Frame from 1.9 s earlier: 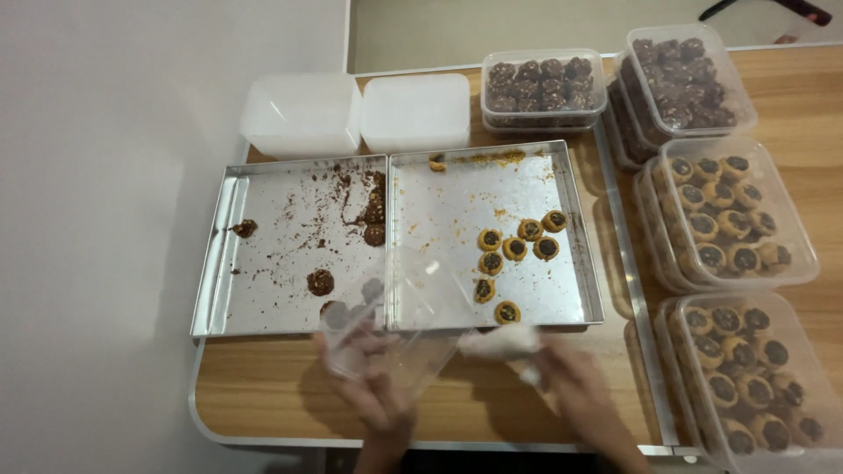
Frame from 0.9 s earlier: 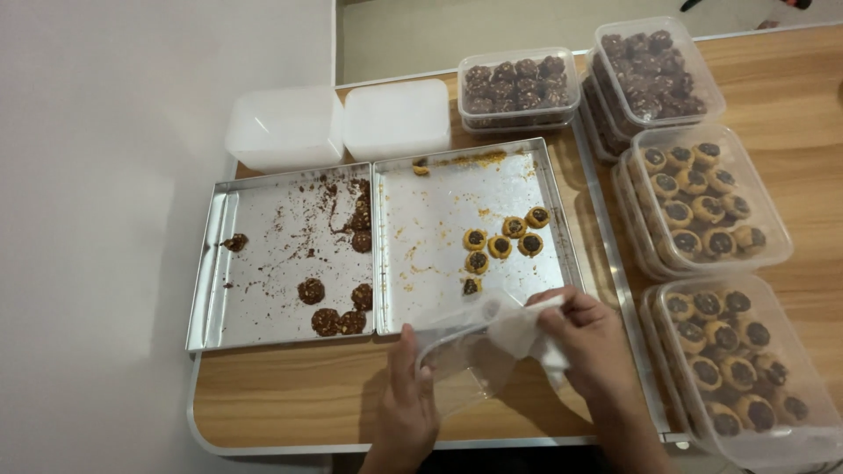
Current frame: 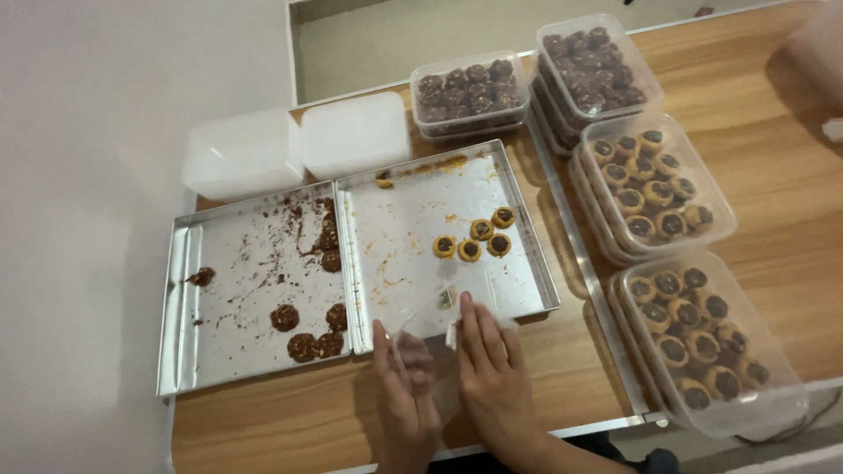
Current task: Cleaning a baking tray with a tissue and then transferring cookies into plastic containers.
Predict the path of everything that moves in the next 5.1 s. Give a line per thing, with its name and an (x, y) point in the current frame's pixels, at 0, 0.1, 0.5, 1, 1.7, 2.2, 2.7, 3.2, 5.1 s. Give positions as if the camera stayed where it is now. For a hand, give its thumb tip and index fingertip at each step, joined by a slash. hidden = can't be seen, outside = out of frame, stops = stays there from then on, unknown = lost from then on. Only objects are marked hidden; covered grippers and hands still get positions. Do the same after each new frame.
empty clear plastic container: (445, 342) (434, 336) (450, 330) (455, 330) (378, 346) (386, 365) (386, 364) (415, 364) (350, 406)
white tissue: (458, 332) (458, 328) (447, 312) (428, 323) (408, 393) (446, 376) (454, 364) (439, 347) (412, 387)
left hand: (416, 373)/(372, 332) (415, 372)/(371, 332) (430, 383)/(390, 339) (424, 384)/(393, 345) (345, 392)/(296, 372) (306, 413)/(330, 384) (328, 401)/(355, 405) (391, 390)/(410, 384) (353, 359)/(335, 349)
right hand: (467, 345)/(460, 312) (471, 338)/(462, 313) (453, 341)/(445, 305) (417, 377)/(409, 344) (430, 427)/(401, 401) (469, 361)/(454, 359) (477, 336)/(447, 336) (455, 382)/(440, 353) (444, 402)/(429, 402)

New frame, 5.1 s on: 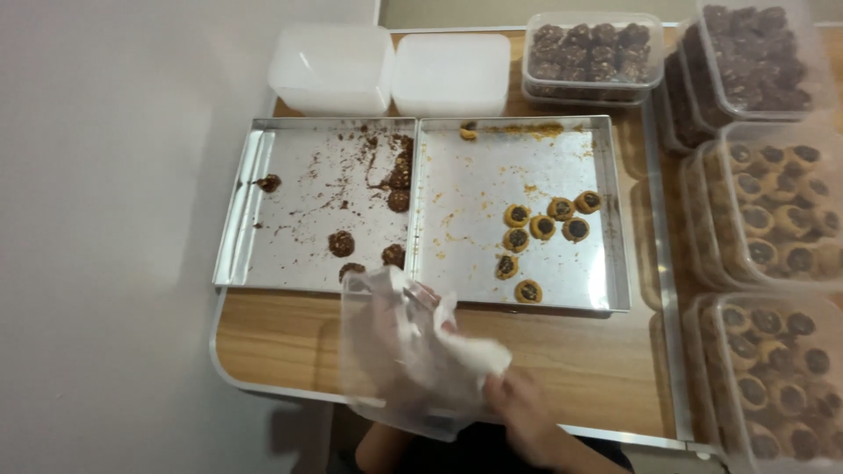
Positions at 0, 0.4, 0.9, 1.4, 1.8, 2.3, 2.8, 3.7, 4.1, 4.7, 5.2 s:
empty clear plastic container: (406, 355) (383, 341) (415, 342) (440, 372) (445, 371) (390, 378) (368, 358) (346, 426) (401, 326) (492, 292) (495, 288)
white tissue: (458, 353) (440, 345) (423, 353) (435, 392) (459, 344) (458, 352) (429, 385) (439, 386) (515, 338) (464, 301) (479, 289)
left hand: (416, 311)/(402, 296) (444, 297)/(447, 315) (446, 310)/(468, 301) (459, 313)/(476, 301) (466, 328)/(480, 313) (393, 344)/(400, 296) (403, 325)/(418, 318) (338, 347)/(347, 326) (367, 319)/(341, 310) (449, 327)/(430, 279) (458, 334)/(436, 285)
right hand: (490, 377)/(471, 371) (460, 401)/(425, 363) (440, 416)/(403, 377) (433, 438)/(407, 426) (456, 384)/(436, 333) (462, 378)/(438, 330) (438, 422)/(409, 375) (463, 369)/(433, 366) (536, 339)/(524, 327) (476, 325)/(467, 289) (466, 324)/(478, 280)

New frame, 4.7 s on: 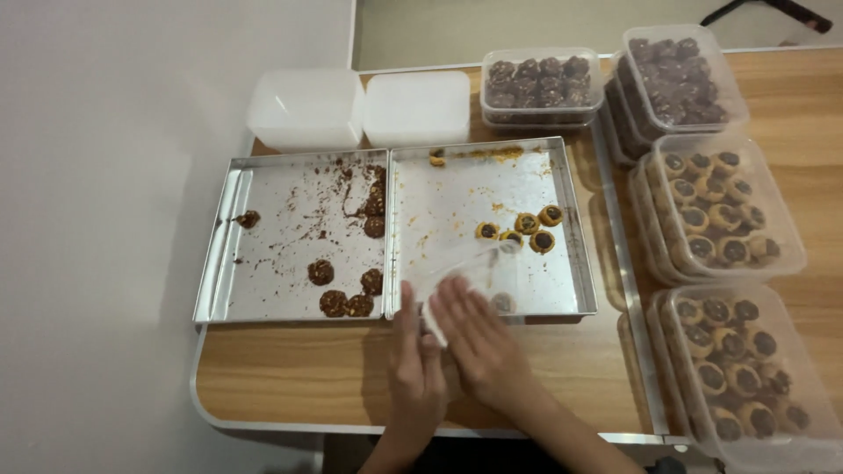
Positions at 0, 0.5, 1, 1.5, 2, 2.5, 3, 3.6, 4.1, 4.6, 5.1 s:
empty clear plastic container: (466, 300) (469, 296) (479, 296) (427, 306) (458, 311) (444, 295) (463, 301) (474, 310) (465, 321) (453, 308) (463, 303)
white tissue: (441, 311) (454, 297) (468, 286) (426, 366) (492, 313) (453, 348) (439, 342) (490, 297) (450, 330) (434, 333) (430, 340)
left hand: (429, 337)/(408, 293) (437, 343)/(414, 297) (444, 350)/(422, 308) (389, 356)/(357, 310) (428, 363)/(397, 324) (409, 350)/(376, 305) (423, 354)/(396, 314) (441, 372)/(411, 325) (426, 369)/(397, 338) (417, 356)/(387, 313) (426, 359)/(401, 306)
right hand: (455, 333)/(443, 299) (444, 332)/(452, 289) (458, 327)/(458, 288) (442, 395)/(408, 365) (499, 335)/(503, 288) (478, 366)/(461, 360) (441, 366)/(434, 327) (499, 325)/(492, 282) (447, 359)/(453, 309) (460, 359)/(443, 319) (443, 359)/(424, 322)

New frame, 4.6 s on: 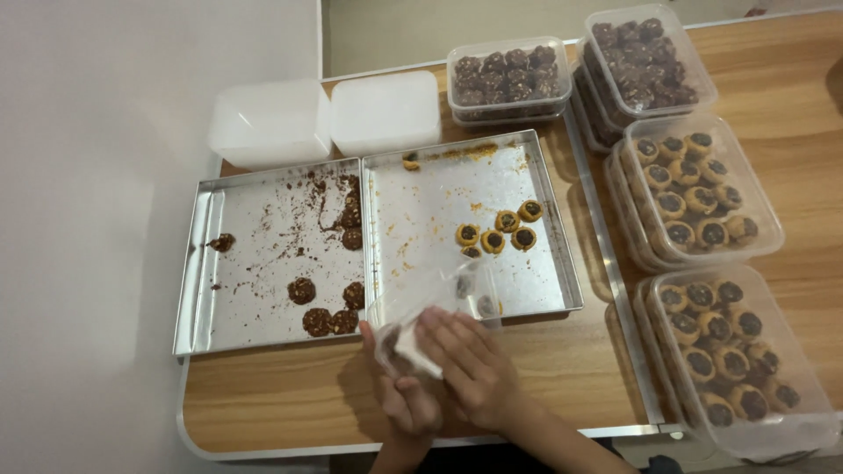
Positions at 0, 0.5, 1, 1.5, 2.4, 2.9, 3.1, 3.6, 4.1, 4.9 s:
empty clear plastic container: (435, 316) (442, 312) (431, 312) (414, 335) (429, 380) (442, 353) (444, 324) (446, 327) (439, 329) (410, 343)
white tissue: (414, 348) (410, 355) (411, 365) (467, 347) (453, 339) (425, 368) (435, 357) (446, 337) (490, 326) (416, 366)
left hand: (401, 370)/(367, 329) (408, 375)/(380, 321) (387, 359)/(363, 311) (392, 381)/(347, 346) (385, 429)/(383, 410) (432, 379)/(380, 391) (428, 394)/(387, 361) (426, 398)/(380, 363) (415, 387)/(366, 349) (335, 379)/(367, 371)
right hand: (442, 372)/(421, 331) (425, 373)/(402, 336) (444, 390)/(408, 360) (467, 361)/(456, 328) (458, 373)/(446, 344) (447, 382)/(426, 370) (457, 364)/(434, 354) (453, 368)/(444, 335) (500, 347)/(485, 328) (437, 403)/(408, 381)

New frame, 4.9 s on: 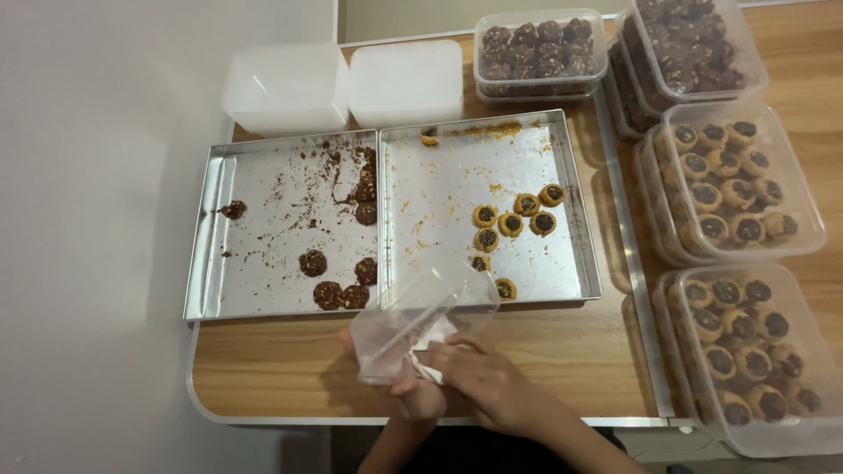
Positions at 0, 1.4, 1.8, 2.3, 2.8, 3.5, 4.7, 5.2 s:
empty clear plastic container: (421, 324) (467, 297) (466, 308) (422, 320) (464, 299) (490, 309) (458, 304) (447, 303)
white tissue: (432, 348) (475, 337) (499, 290) (467, 299) (450, 331) (522, 310) (497, 301) (457, 343)
left hand: (345, 354)/(377, 348) (453, 371)/(412, 338) (452, 367)/(415, 332) (446, 406)/(443, 354) (454, 387)/(424, 338) (499, 368)/(485, 352) (422, 345)/(395, 290) (413, 366)/(370, 320)
right hand: (452, 387)/(424, 362) (498, 302)/(473, 288) (499, 330)/(494, 290) (469, 340)/(455, 309) (465, 362)/(449, 361) (550, 296)/(527, 282) (500, 341)/(497, 299) (454, 376)/(448, 365)

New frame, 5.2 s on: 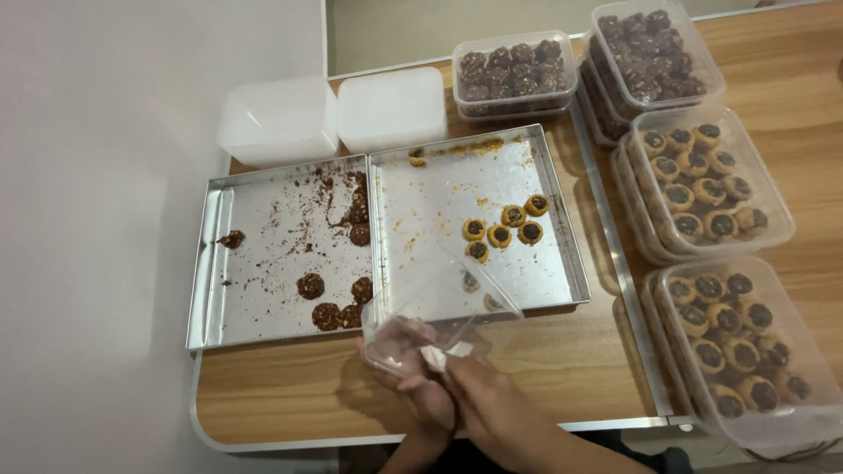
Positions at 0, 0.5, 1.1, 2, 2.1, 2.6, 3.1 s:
empty clear plastic container: (435, 316) (454, 308) (458, 312) (412, 333) (419, 333) (461, 336) (412, 367)
white tissue: (445, 354) (430, 313) (446, 299) (456, 344) (448, 344) (468, 368) (558, 317)
left hand: (404, 379)/(361, 337) (421, 378)/(391, 337) (442, 392)/(400, 358) (398, 389)/(366, 352) (402, 388)/(362, 372) (449, 410)/(430, 381) (381, 333)/(385, 299)
right hand: (443, 386)/(438, 377) (428, 384)/(421, 319) (442, 350)/(446, 311) (464, 381)/(433, 351) (467, 394)/(434, 360) (491, 356)/(464, 342) (596, 300)/(571, 284)

